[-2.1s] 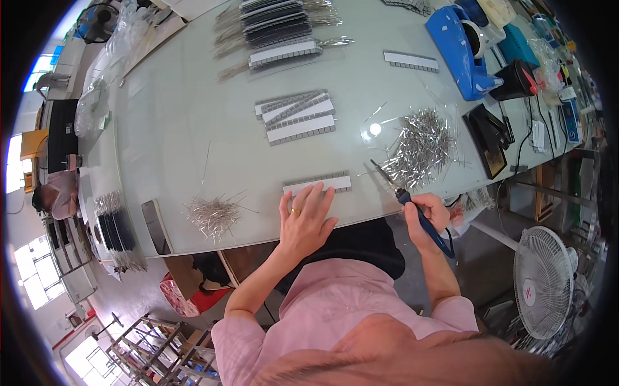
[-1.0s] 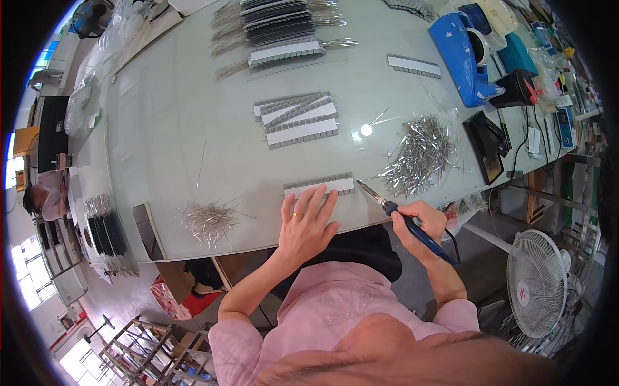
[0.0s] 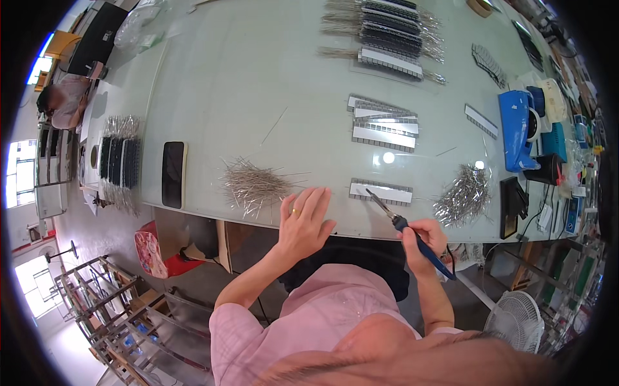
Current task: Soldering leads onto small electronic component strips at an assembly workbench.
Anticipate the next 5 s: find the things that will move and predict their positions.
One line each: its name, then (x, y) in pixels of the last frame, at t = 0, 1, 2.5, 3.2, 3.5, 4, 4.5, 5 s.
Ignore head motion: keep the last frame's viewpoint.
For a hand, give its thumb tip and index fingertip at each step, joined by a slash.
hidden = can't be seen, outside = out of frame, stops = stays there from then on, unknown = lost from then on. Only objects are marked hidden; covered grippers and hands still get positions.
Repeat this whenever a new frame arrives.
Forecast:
blue-handled soldering iron: (408, 232) (386, 227) (460, 227) (458, 227) (459, 224) (459, 234) (440, 244) (435, 245)
white and gray cell strip: (381, 192) (381, 192) (400, 71) (393, 63) stops
white and gray cell strip: (383, 139) (383, 139) (383, 139) (385, 138) (372, 177) (377, 195) stops
left hand: (331, 222)/(328, 193) (340, 219)/(339, 189) (388, 84)/(405, 76) (373, 150)/(388, 127) (360, 207)/(374, 178) (405, 225)/(417, 196) (364, 228)/(379, 200) unknown
right hand: (407, 229)/(413, 225) (379, 220)/(386, 218) (463, 222)/(465, 222) (458, 224)/(462, 223) (459, 221)/(462, 221) (460, 229)/(462, 229) (438, 239)/(443, 238) (429, 239)/(437, 239)

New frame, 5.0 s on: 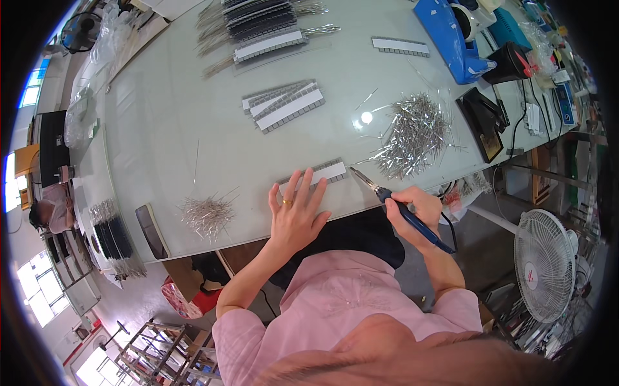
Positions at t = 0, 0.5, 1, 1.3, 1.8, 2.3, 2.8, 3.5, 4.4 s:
blue-handled soldering iron: (396, 205) (399, 196) (409, 193) (376, 201) (339, 212) (326, 211) (392, 164) (392, 170) (418, 165)
white and gray cell strip: (312, 179) (312, 179) (312, 179) (312, 179) (312, 179) (312, 179) (312, 179) (300, 190) (306, 200)
right hand: (386, 201)/(395, 198) (391, 192)/(397, 193) (410, 187)/(412, 187) (372, 198)/(377, 194) (332, 212)/(338, 205) (320, 211)/(324, 206) (389, 163)/(391, 155) (382, 171)/(395, 164) (413, 165)/(425, 158)

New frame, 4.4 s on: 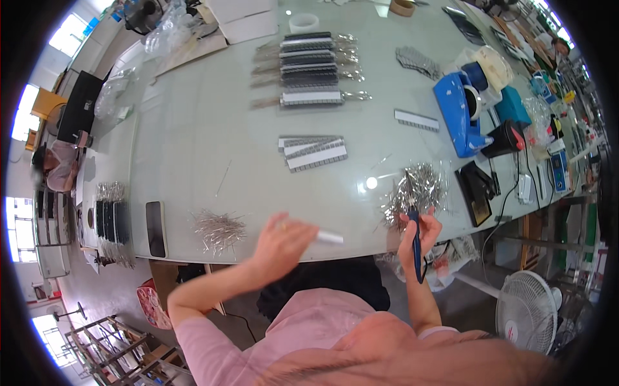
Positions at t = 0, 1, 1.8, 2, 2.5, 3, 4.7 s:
blue-handled soldering iron: (414, 222) (409, 224) (410, 226) (409, 227) (396, 235) (374, 227) (388, 253)
white and gray cell strip: (314, 234) (311, 95) stops
white and gray cell strip: (317, 157) (317, 157) (317, 157) (317, 157) (318, 154) (312, 214) (319, 221)
left hand: (303, 236)/(314, 225) (311, 105)/(315, 88) (314, 137)/(317, 117) (319, 166)/(321, 149) (319, 164)/(318, 145) (315, 223)/(314, 204) unknown
right hand: (409, 221)/(420, 216) (406, 222)/(416, 220) (406, 224)/(417, 222) (405, 225)/(416, 223) (388, 233)/(398, 231) (364, 226)/(378, 222) (381, 249)/(387, 245)

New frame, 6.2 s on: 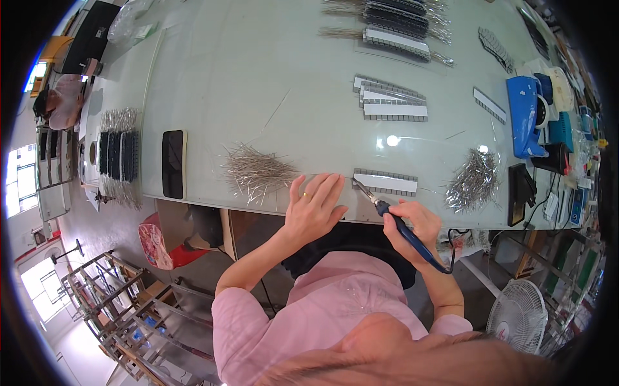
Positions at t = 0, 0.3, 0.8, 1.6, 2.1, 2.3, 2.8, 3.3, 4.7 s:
blue-handled soldering iron: (393, 218) (388, 216) (452, 204) (480, 218) stops
cell strip with white back and blue face: (489, 105) (489, 105) (489, 105) (484, 105) (483, 104) (495, 125) (499, 164) (502, 145) (460, 104)
left hand: (342, 206)/(339, 179) (342, 207)/(341, 179) (369, 167)/(380, 146) (472, 107)/(476, 92) (475, 103)/(478, 97) (484, 121)/(491, 126) (491, 158)/(497, 172) (493, 139)/(502, 146) (483, 39)/(487, 33)
right hand: (388, 214)/(396, 211) (381, 211)/(389, 208) (450, 201)/(455, 197) (482, 215)/(485, 213) (481, 216)/(483, 214) (482, 218)/(485, 216) (484, 218)/(486, 215) (487, 219)/(487, 217) (481, 226)/(485, 225)

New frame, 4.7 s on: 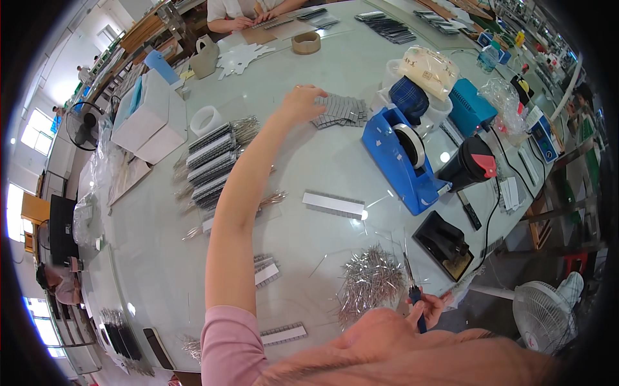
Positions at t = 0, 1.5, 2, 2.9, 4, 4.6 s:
small blue cell piece: hidden hidden hidden hidden (353, 213) (350, 232)
left hand: (322, 108)/(325, 95) (341, 101)/(340, 90) (337, 106)/(337, 92) (346, 115)/(339, 109) (345, 198)/(342, 199) (347, 226)/(344, 228)

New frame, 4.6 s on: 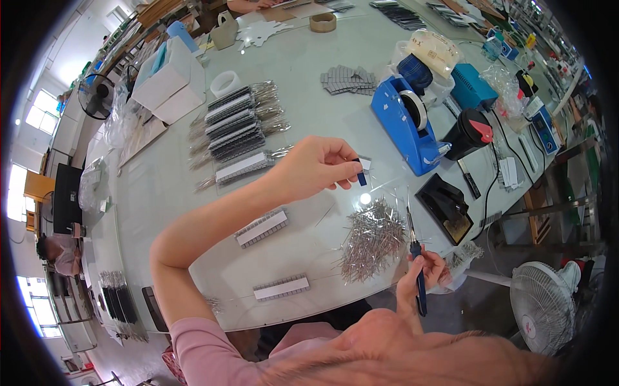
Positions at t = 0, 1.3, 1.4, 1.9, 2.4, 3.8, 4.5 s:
blue-handled soldering iron: (417, 258) (418, 249) (419, 248) (419, 249) (411, 260) (397, 264) (397, 272)
white and gray cell strip: (281, 288) (281, 288) (281, 288) (281, 288) (281, 288) (237, 168) (241, 169)
white and gray cell strip: (262, 229) (262, 229) (262, 229) (262, 229) (262, 229) (262, 229) (272, 244)
small blue cell piece: (361, 176) (382, 144) stops
left hand: (359, 166)/(356, 171) (369, 184)/(362, 158) (371, 183)/(364, 158) (344, 217)/(339, 194) (230, 305)/(221, 291) (238, 177)/(240, 168) (280, 270)/(275, 246)
right hand: (417, 259)/(427, 253) (422, 246)/(428, 242) (421, 245)/(428, 240) (421, 246)/(426, 242) (412, 258)/(414, 252) (400, 259)/(401, 258) (397, 269)/(401, 265)

